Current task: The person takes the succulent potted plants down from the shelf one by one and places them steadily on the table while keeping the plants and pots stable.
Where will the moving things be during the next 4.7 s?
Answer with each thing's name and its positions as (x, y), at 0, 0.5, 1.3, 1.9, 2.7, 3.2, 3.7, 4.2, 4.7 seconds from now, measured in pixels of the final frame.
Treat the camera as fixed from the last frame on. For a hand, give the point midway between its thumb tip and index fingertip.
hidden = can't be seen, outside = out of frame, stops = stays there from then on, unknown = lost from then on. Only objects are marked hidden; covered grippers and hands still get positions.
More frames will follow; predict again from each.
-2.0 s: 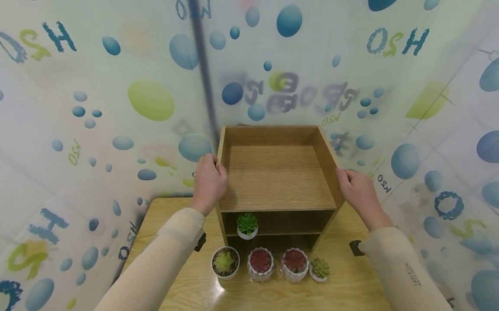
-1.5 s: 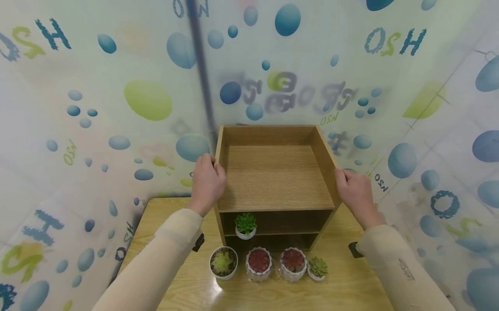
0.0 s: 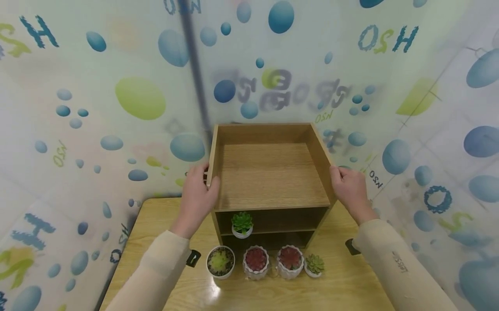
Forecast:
left hand: (209, 168) (205, 179) (205, 203) (214, 216) (226, 224) (232, 227) (234, 227) (236, 224) (237, 222)

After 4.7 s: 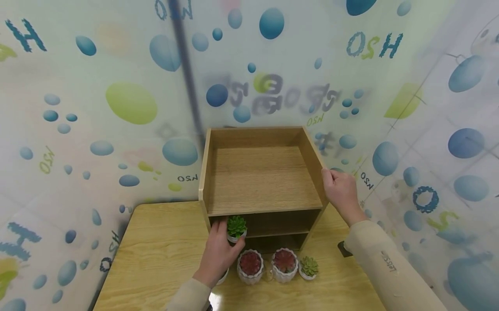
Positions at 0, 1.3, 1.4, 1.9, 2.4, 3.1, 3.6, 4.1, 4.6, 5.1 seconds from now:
bright green succulent in small white pot: (236, 229) (237, 228) (236, 228) (236, 232) (236, 240) (239, 256) (241, 266) (241, 272) (242, 279) (241, 286)
left hand: (231, 226) (232, 226) (232, 226) (231, 232) (231, 239) (235, 253) (236, 265) (237, 271) (238, 277) (238, 285)

